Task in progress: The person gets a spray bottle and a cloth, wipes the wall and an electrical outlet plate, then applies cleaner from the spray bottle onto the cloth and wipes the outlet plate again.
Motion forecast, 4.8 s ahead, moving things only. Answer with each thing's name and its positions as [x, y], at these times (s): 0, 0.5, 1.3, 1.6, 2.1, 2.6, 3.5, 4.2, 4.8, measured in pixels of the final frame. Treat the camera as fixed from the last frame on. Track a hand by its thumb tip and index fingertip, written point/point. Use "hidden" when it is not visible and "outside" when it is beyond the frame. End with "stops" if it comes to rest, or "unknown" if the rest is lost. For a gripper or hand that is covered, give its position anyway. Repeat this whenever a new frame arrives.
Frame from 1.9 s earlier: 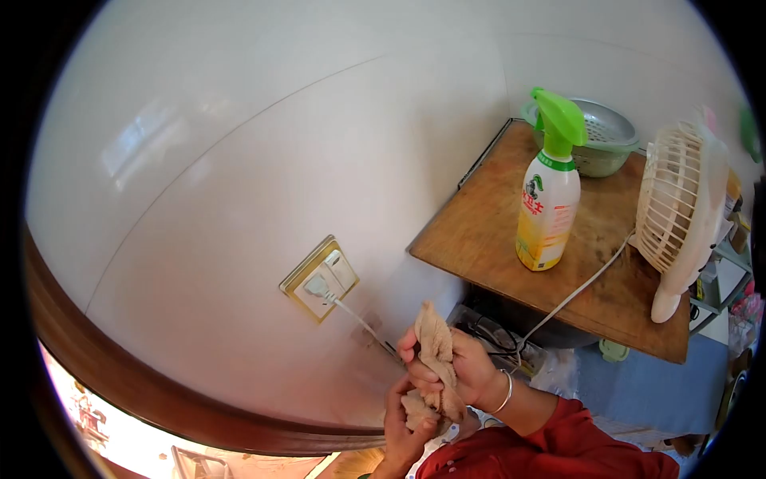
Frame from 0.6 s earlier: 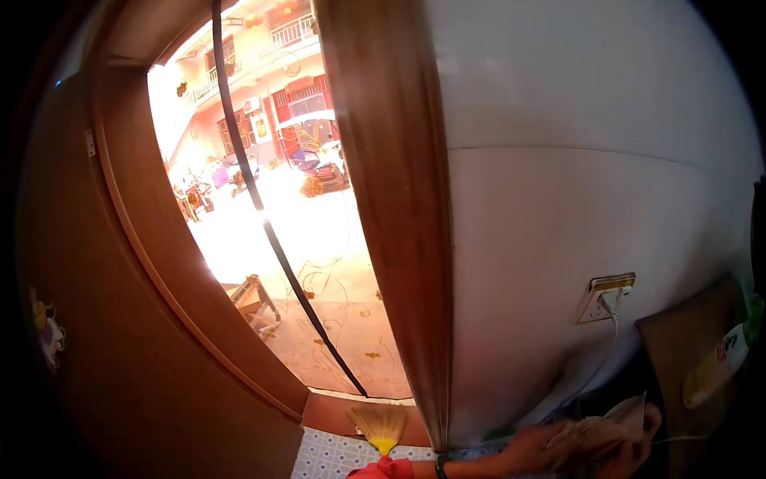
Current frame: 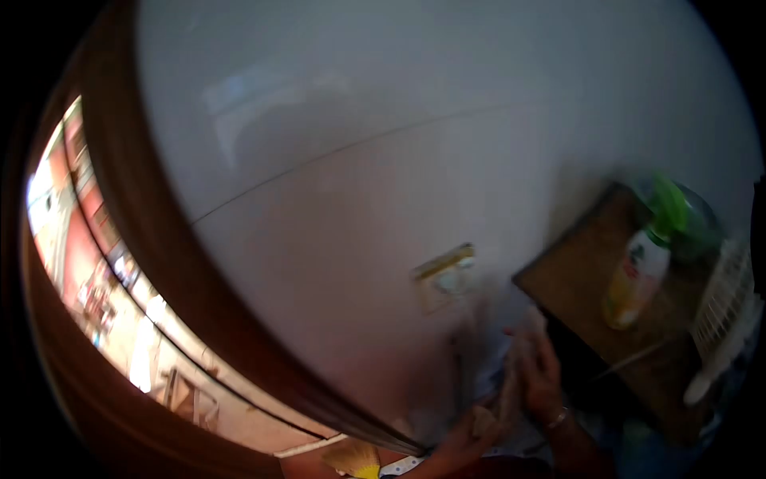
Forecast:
beige cloth: [509, 383] [475, 299] [472, 308] [470, 299] [467, 314] [474, 298] [472, 282] [473, 302] [468, 305]
left hand: [500, 429]/[494, 399] [487, 418]/[475, 389] [484, 413]/[481, 389] [485, 409]/[479, 385] [479, 420]/[479, 395] [482, 415]/[480, 386] [485, 413]/[482, 382] [481, 418]/[480, 395] [479, 420]/[478, 395]
right hand: [518, 356]/[523, 324] [479, 317]/[473, 292] [480, 323]/[465, 294] [480, 314]/[467, 284] [473, 328]/[462, 306] [475, 309]/[475, 292] [475, 297]/[472, 276] [474, 314]/[469, 294] [475, 321]/[465, 294]

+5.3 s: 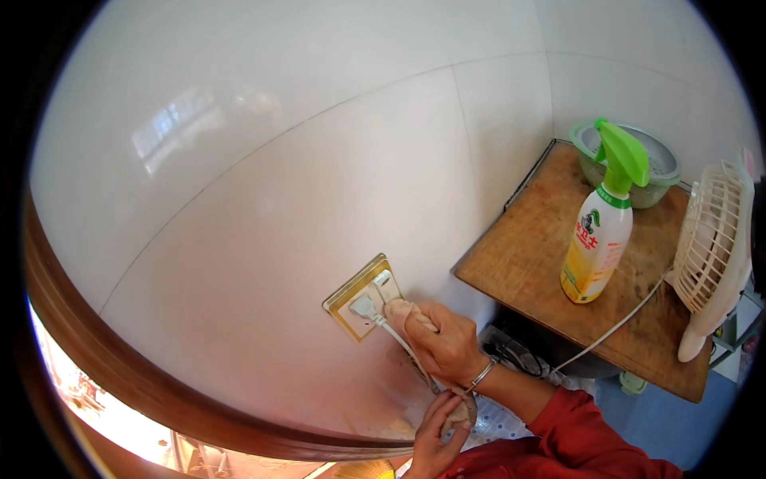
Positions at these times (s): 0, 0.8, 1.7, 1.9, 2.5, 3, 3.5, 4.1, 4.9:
left hand: [462, 425]/[453, 397] [466, 419]/[458, 394] [461, 421]/[455, 394] [460, 420]/[452, 391] [461, 421]/[457, 394] [458, 419]/[453, 393] [458, 418]/[453, 392] [464, 419]/[462, 395] [468, 421]/[471, 400]
right hand: [417, 333]/[399, 313] [415, 324]/[396, 304] [415, 327]/[400, 310] [415, 320]/[400, 303] [418, 331]/[402, 313] [416, 321]/[403, 302] [415, 325]/[400, 307] [420, 341]/[404, 327] [423, 341]/[416, 321]

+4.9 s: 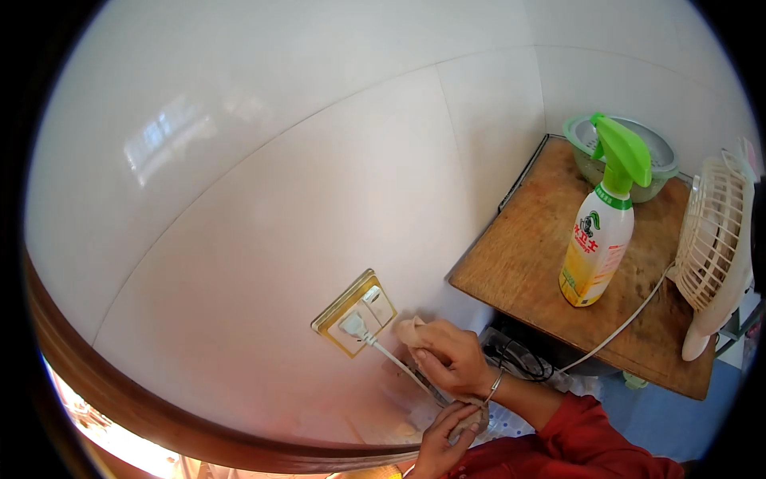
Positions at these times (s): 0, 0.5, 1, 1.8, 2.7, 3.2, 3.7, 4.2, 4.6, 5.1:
beige cloth: [410, 334] [409, 332] [420, 349] [409, 332] [458, 383] [456, 363] [450, 354] [465, 367] [453, 352] [451, 340]
left hand: [470, 429]/[472, 407] [454, 422]/[448, 399] [466, 427]/[465, 404] [467, 412]/[463, 387] [467, 415]/[469, 392] [483, 409]/[484, 380] [490, 412]/[487, 384] [485, 406]/[486, 378] [481, 399]/[481, 368] [482, 402]/[485, 373]
right hand: [419, 353]/[411, 333] [391, 306]/[393, 292] [403, 323]/[404, 317] [389, 275]/[389, 270] [391, 297]/[370, 292] [388, 297]/[370, 301] [405, 286]/[382, 285] [396, 290]/[375, 291] [392, 290]/[373, 289] [412, 272]/[398, 263]

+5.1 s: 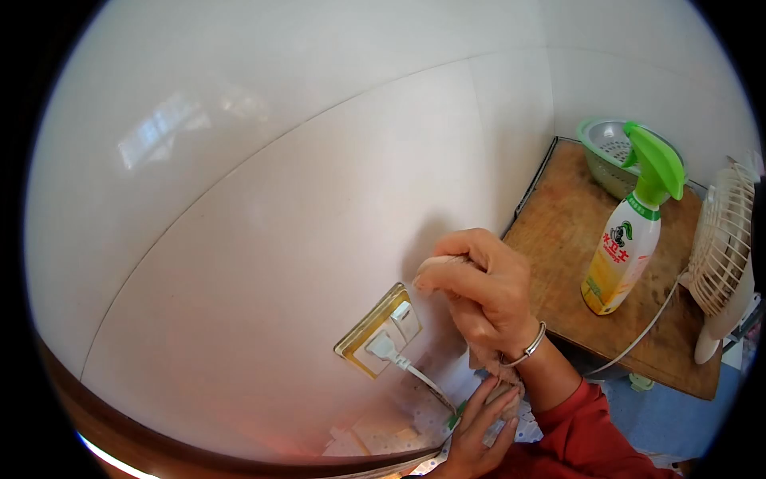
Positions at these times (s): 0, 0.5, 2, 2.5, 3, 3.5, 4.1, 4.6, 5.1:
beige cloth: [485, 357] [496, 382] [491, 392] [493, 397] [480, 411] [488, 419] [443, 473] [469, 466] outside
left hand: [509, 415]/[513, 386] [507, 424]/[512, 395] [512, 435]/[514, 406] [507, 440]/[510, 413] [497, 445]/[497, 420] [501, 448]/[502, 429] [468, 475]/[420, 451] [464, 470]/[445, 467] [342, 476]/[313, 444]
right hand: [448, 286]/[435, 279] [431, 312]/[419, 312] [434, 318]/[417, 317] [425, 304]/[413, 297] [430, 311]/[421, 296] [459, 347]/[445, 337] [482, 476]/[467, 475] [498, 462]/[479, 447] outside

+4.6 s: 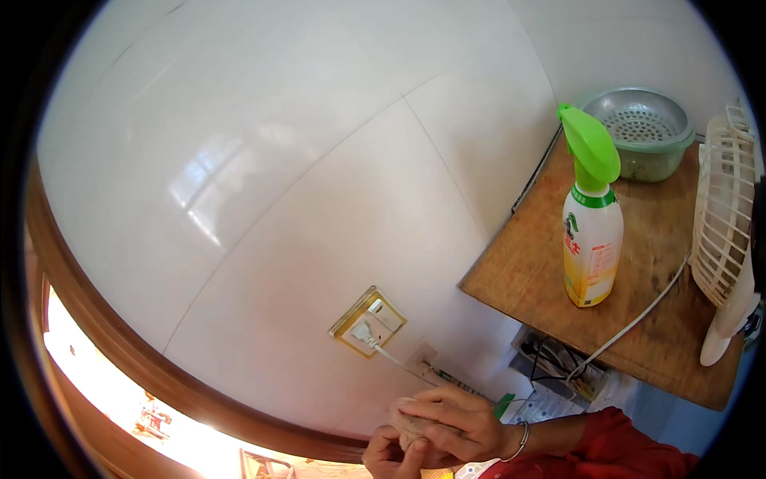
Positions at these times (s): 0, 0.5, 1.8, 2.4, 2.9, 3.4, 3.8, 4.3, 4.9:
beige cloth: [413, 431] [350, 436] [364, 369] [361, 370] [347, 456] [381, 460] [404, 462] [399, 457] [404, 442]
spray bottle with green trigger head: [592, 226] [592, 226] [592, 226] [592, 226] [592, 226] [592, 226] [566, 239] [494, 461] [488, 443]
left hand: [418, 438]/[410, 434] [326, 423]/[316, 402] [357, 309]/[372, 283] [365, 301]/[376, 279] [287, 439]/[282, 436] unknown
right hand: [424, 430]/[403, 410] [399, 470]/[381, 444] [424, 455]/[413, 454] [420, 456]/[408, 452] [450, 448]/[436, 441] unknown

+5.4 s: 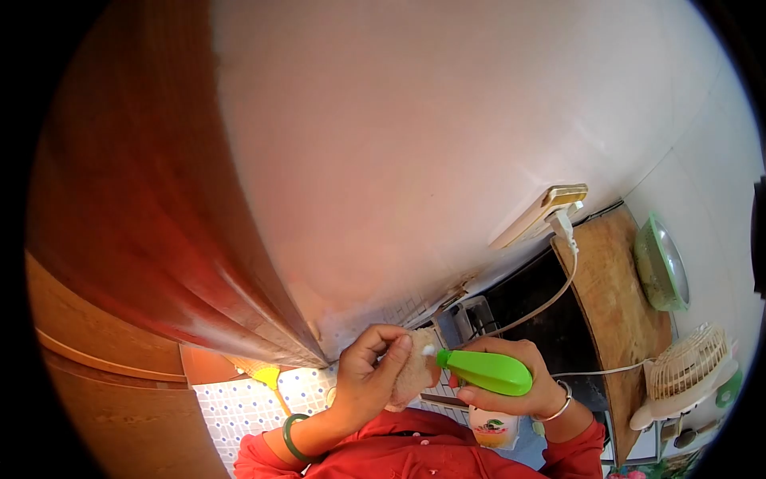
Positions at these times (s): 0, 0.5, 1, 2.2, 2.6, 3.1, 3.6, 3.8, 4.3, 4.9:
beige cloth: [414, 369] [420, 368] [429, 372] [459, 354] [461, 348] [474, 366] [485, 370] [491, 378] [548, 358] [581, 282]
spray bottle with green trigger head: [493, 405] [494, 403] [647, 349] [639, 256] stops
left hand: [405, 341]/[408, 339] [409, 343]/[412, 340] [407, 338]/[414, 338] [425, 318]/[443, 312] [444, 348]/[436, 322] [458, 393]/[447, 330] [488, 390]/[473, 327] [498, 396]/[495, 339] [550, 324]/[561, 302] [575, 214]/[601, 195]
right hand: [463, 398]/[457, 366] [472, 395]/[471, 357] [715, 315]/[709, 279] [632, 379]/[663, 339] [454, 414]/[484, 364] [486, 422]/[505, 386] [492, 410]/[513, 372] [491, 414]/[507, 373] [514, 423]/[528, 398] [502, 376]/[493, 368]

